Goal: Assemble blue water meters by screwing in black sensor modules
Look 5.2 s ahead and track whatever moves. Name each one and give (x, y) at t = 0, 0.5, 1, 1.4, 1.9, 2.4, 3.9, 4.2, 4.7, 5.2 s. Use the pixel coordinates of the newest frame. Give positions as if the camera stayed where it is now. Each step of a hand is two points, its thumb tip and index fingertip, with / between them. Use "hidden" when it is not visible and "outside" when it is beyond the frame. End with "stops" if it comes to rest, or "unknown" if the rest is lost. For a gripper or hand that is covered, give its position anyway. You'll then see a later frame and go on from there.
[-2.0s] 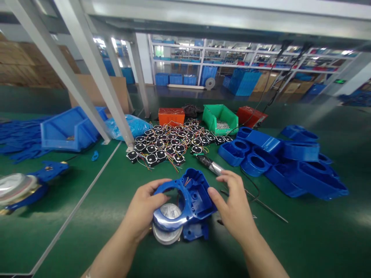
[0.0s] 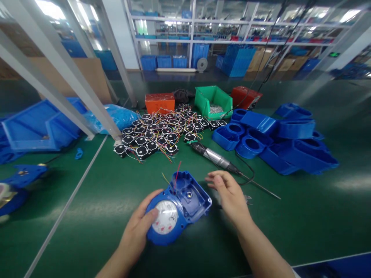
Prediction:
blue plastic meter housing: (177, 208) (177, 213) (179, 216) (177, 215) (176, 215) (176, 214) stops
water meter body with white dial: (165, 217) (176, 227) (180, 225) (178, 223) (175, 222) (175, 218) (164, 220) (158, 217) stops
blue-handled cutting pliers: (246, 198) (246, 198) (246, 198) (246, 198) (246, 198) (246, 198) (192, 178) (178, 180) stops
left hand: (159, 207)/(160, 192) (177, 203)/(166, 172) (178, 208)/(161, 178) (173, 210)/(155, 182) (175, 208)/(156, 181) (174, 207)/(159, 182) (160, 189)/(164, 177) stops
right hand: (214, 174)/(209, 175) (197, 191)/(194, 182) (202, 186)/(193, 180) (193, 192)/(189, 180) (187, 195)/(187, 178) (186, 198)/(188, 178) (211, 167)/(196, 149) (182, 177)/(178, 159) stops

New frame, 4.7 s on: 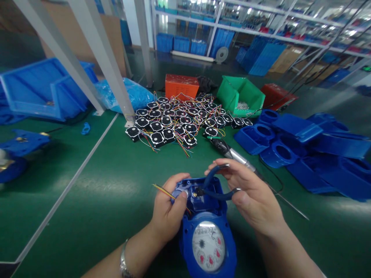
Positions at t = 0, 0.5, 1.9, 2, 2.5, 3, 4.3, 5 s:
blue-handled cutting pliers: (213, 188) (214, 187) hidden hidden (240, 206) stops
black sensor module with wires: (189, 141) (189, 141) (189, 141) (189, 141) (190, 139) (207, 154) (212, 200) (214, 201)
left hand: (185, 189)/(189, 176) (185, 189)/(189, 177) (184, 190)/(188, 177) (184, 189)/(188, 177) (186, 190)/(190, 176) (187, 192)/(194, 176) (177, 209)/(183, 205) (171, 211)/(176, 211)
right hand: (236, 193)/(218, 161) (234, 192)/(219, 162) (229, 182)/(232, 172) (225, 189)/(230, 179) (189, 142)/(196, 137) (211, 156)/(213, 150) (220, 209)/(206, 195) (220, 208)/(205, 194)

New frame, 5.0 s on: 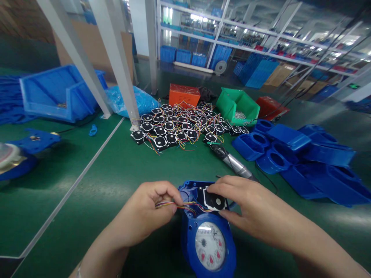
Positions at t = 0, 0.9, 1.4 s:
left hand: (176, 207)/(181, 206) (211, 182)/(211, 172) (215, 207)/(215, 193)
right hand: (220, 206)/(206, 193) (226, 170)/(217, 168) (224, 165)/(220, 154)

